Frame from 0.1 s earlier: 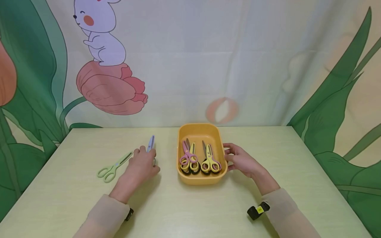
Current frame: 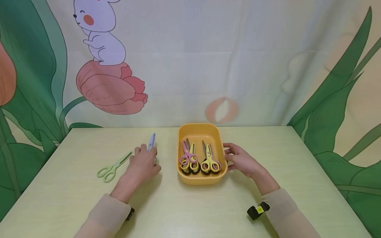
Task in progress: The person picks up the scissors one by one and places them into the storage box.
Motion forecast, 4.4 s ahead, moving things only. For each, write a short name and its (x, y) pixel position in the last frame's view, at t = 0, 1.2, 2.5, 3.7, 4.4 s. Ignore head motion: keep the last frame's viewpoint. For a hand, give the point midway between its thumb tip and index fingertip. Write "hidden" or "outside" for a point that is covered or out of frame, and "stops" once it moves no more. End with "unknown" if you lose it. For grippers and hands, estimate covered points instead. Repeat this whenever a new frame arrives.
light blue scissors: (150, 147) (176, 136) (208, 149) (212, 153) (213, 156)
left hand: (155, 156) (180, 148) (206, 159) (211, 160) (202, 151)

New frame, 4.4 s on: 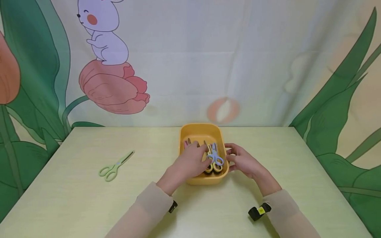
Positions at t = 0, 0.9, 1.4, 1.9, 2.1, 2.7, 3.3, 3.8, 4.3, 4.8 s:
light green scissors: (116, 166) (116, 166) (116, 166) (116, 166) (118, 165) (123, 163) (130, 161) (133, 163) (133, 162) (135, 160)
left hand: (204, 152) (180, 148) (164, 150) (146, 156) (140, 157) (138, 161) (142, 160) (139, 165) stops

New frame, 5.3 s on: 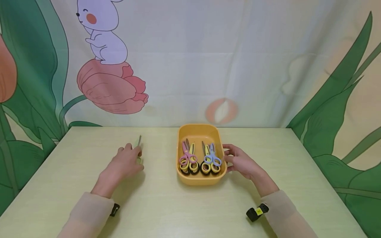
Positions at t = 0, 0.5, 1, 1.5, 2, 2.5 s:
light green scissors: (138, 149) (150, 141) (168, 136) (188, 137) (205, 145) hidden
left hand: (142, 157) (154, 149) (169, 146) (189, 149) (202, 155) unknown

